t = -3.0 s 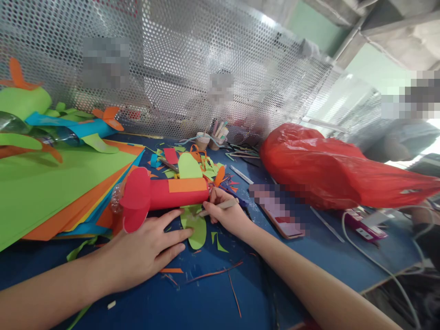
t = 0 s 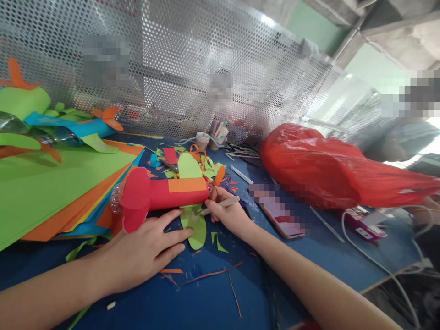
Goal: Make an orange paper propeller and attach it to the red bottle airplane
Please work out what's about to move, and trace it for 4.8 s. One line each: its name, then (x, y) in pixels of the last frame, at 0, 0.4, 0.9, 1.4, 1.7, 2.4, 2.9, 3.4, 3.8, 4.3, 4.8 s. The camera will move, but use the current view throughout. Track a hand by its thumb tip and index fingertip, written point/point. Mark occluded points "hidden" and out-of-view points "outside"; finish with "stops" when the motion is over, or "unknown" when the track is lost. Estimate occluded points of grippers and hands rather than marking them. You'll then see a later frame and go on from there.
slim grey pen-like tool: (219, 206) (218, 207) (218, 207) (219, 207) (219, 206) (224, 203) (228, 201) (227, 201) (223, 203) stops
right hand: (205, 202)/(214, 203) (204, 203)/(214, 203) (203, 203)/(213, 204) (203, 204)/(213, 204) (204, 204)/(213, 204) (209, 196)/(219, 200) (212, 190)/(217, 203) (210, 192)/(220, 198) (208, 200)/(218, 202) stops

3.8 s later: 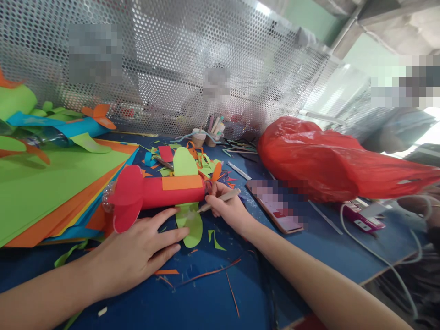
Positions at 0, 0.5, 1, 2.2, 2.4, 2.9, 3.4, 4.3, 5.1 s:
slim grey pen-like tool: (220, 200) (218, 200) (218, 200) (219, 200) (220, 200) (216, 204) (217, 204) (212, 210) (211, 210)
right hand: (204, 197)/(215, 199) (205, 199)/(213, 198) (204, 200)/(212, 199) (206, 200)/(213, 200) (205, 198)/(213, 199) (198, 203)/(209, 203) (199, 202)/(209, 203) (193, 210)/(206, 210) (193, 209)/(205, 210)

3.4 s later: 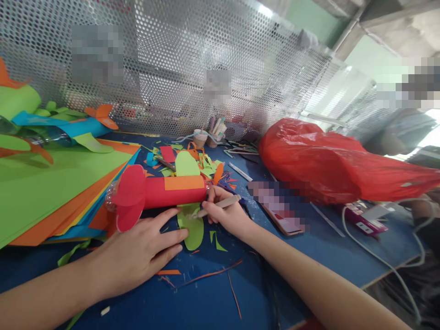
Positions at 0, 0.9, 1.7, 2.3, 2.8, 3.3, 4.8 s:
right hand: (201, 203)/(211, 204) (195, 211)/(208, 211) stops

